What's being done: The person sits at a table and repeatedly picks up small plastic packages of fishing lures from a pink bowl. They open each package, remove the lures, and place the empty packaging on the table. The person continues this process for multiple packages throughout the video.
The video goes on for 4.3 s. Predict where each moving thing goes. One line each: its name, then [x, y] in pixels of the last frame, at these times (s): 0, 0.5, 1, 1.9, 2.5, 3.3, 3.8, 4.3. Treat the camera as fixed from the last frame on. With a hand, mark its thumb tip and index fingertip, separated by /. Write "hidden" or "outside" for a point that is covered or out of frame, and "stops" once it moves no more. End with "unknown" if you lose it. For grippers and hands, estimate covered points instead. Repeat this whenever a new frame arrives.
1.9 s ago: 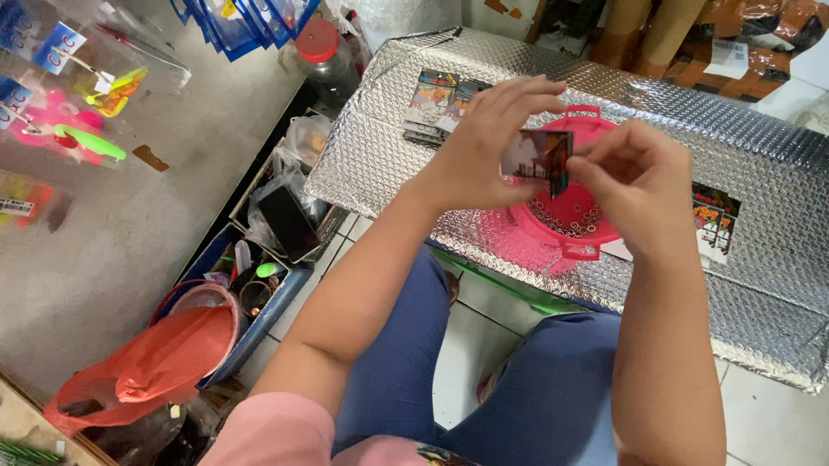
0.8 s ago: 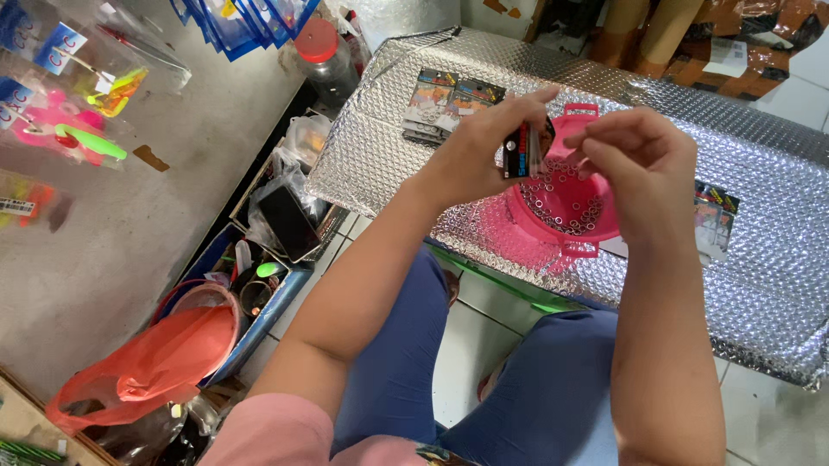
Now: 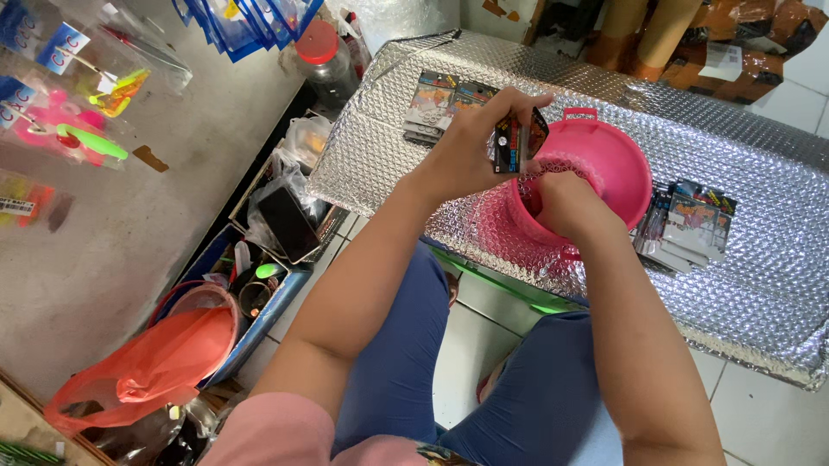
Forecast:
left hand: [547, 170]/[526, 132] [543, 166]/[530, 124] [531, 169]/[533, 133] [532, 167]/[529, 128] [532, 171]/[528, 131] [523, 175]/[530, 140] stops
right hand: [549, 210]/[544, 213] [548, 170]/[535, 163] [541, 145]/[547, 134] [539, 227]/[545, 218] [551, 217]/[543, 217] [544, 140]/[544, 130] [535, 145]/[540, 133] [552, 158]/[562, 153]

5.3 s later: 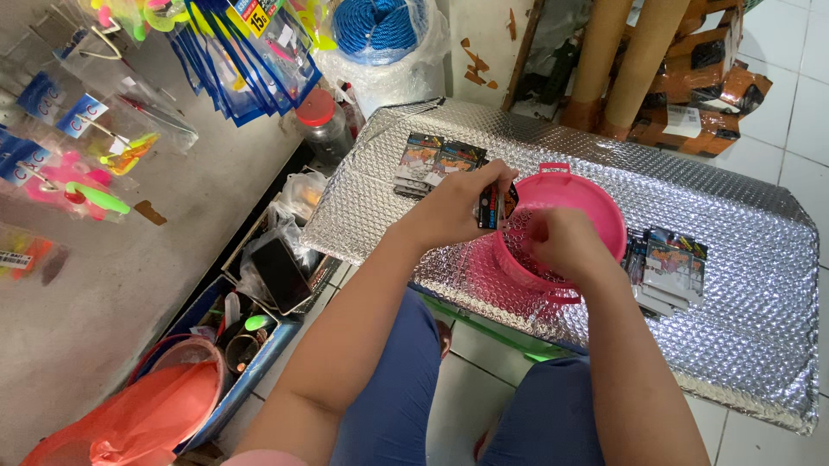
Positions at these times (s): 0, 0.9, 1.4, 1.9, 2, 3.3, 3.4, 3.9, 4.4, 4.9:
right hand: [534, 251]/[526, 242] [529, 194]/[531, 184] [520, 270]/[535, 258] [532, 264]/[530, 264] [533, 261]/[533, 260] [518, 268]/[542, 255] [531, 278]/[542, 259] [536, 270]/[541, 257] [539, 206]/[534, 196] [522, 205]/[516, 190]

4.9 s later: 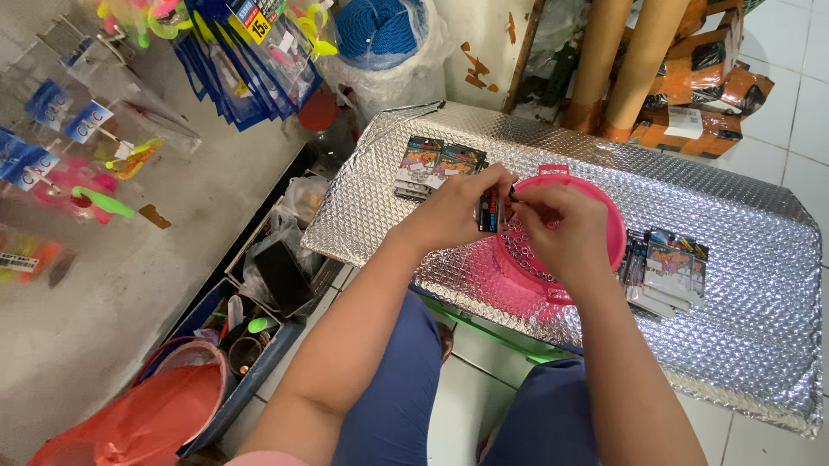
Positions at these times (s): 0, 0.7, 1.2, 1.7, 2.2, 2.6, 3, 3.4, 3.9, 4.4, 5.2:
right hand: [522, 206]/[515, 192] [532, 197]/[528, 185] [533, 270]/[532, 265] [543, 265]/[532, 261] [540, 204]/[535, 192] [538, 202]/[540, 190] [528, 272]/[532, 264] [536, 269]/[535, 266] [527, 200]/[526, 189] [531, 204]/[532, 192] [538, 272]/[536, 269]

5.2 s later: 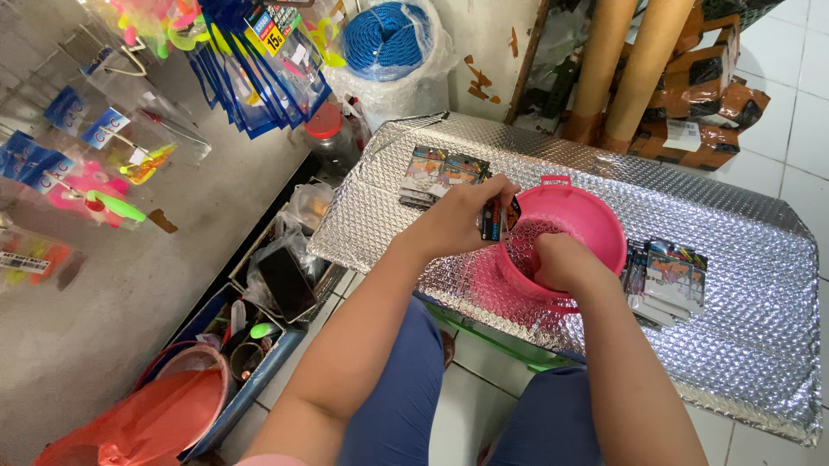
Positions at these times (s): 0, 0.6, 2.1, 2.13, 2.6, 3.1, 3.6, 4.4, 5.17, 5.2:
small printed plastic packet with black header: [497, 217] [498, 220] [497, 217] [497, 217] [508, 204] [512, 201] [514, 202] [463, 167] [457, 178] [458, 177]
left hand: [518, 241]/[509, 204] [510, 242]/[509, 207] [485, 230]/[497, 192] [485, 231]/[497, 191] [492, 225]/[496, 188] [490, 212]/[499, 192] [490, 213]/[500, 193] [453, 174]/[447, 162] stops
right hand: [539, 280]/[537, 277] [528, 211]/[528, 200] [517, 207]/[520, 187] [518, 207]/[518, 189] [515, 210]/[518, 198] [528, 205]/[535, 193] [533, 205]/[538, 193] [546, 193]/[550, 184] [658, 264]/[694, 258] [648, 275]/[693, 268]

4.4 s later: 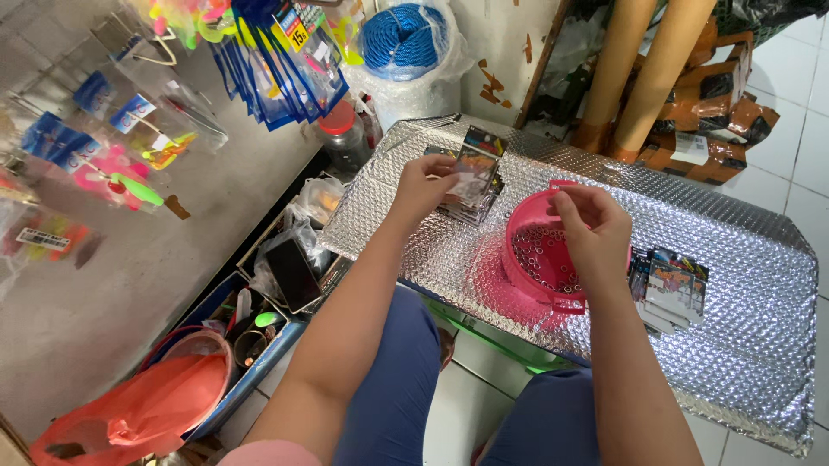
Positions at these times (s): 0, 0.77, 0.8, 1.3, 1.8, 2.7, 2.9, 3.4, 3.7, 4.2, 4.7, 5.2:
small printed plastic packet with black header: [676, 285] [669, 280] [670, 279] [684, 256] [529, 236] [534, 219] [541, 218] [514, 213] [508, 197] [500, 196] [497, 196] [504, 202]
left hand: [463, 175]/[457, 163] [456, 173]/[449, 168] [458, 173]/[452, 166] [485, 181]/[480, 174] [519, 215]/[523, 213] [539, 248]/[558, 168] [540, 238]/[556, 176] [535, 239]/[533, 201] [537, 231]/[519, 192] [532, 228]/[514, 186] [517, 233]/[509, 184] [516, 240]/[512, 191]
right hand: [554, 197]/[557, 188] [660, 272]/[696, 267] [650, 282]/[695, 277] [676, 271]/[690, 267] [540, 249]/[538, 236] [551, 232]/[564, 224] [545, 227]/[557, 224] [580, 218]/[561, 208] [522, 272]/[533, 254] [536, 277]/[528, 273] [531, 235]/[525, 225] [547, 201]/[548, 194]

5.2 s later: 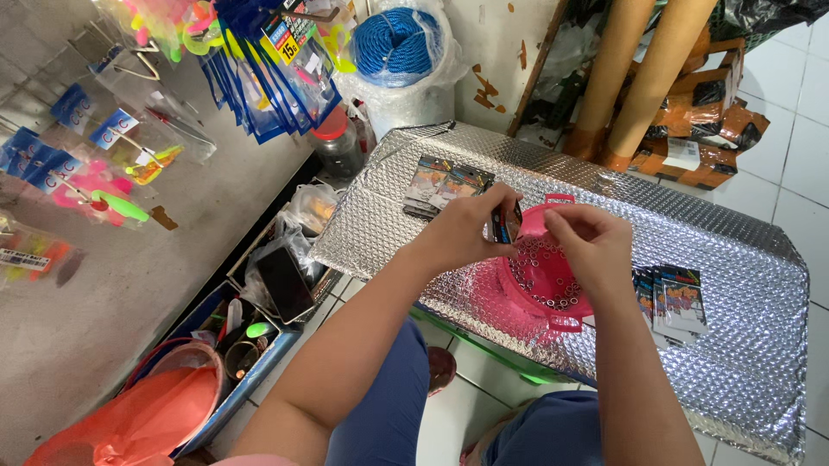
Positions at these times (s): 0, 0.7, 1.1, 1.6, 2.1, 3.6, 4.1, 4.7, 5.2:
small printed plastic packet with black header: [505, 223] [502, 222] [510, 231] [504, 222] [472, 197] [502, 225] [494, 215] [497, 220] [502, 231]
left hand: [516, 258]/[513, 209] [521, 260]/[509, 206] [514, 266]/[515, 219] [519, 261]/[511, 210] [501, 217]/[464, 183] [510, 259]/[513, 214] [515, 257]/[502, 206] [508, 253]/[503, 205] [511, 264]/[511, 216]
right hand: [547, 217]/[549, 210] [529, 288]/[526, 284] [533, 229]/[529, 214] [530, 244]/[530, 234] [541, 296]/[534, 292] [524, 253]/[532, 245] [529, 292]/[525, 291] [530, 243]/[526, 230] [514, 232]/[518, 221]

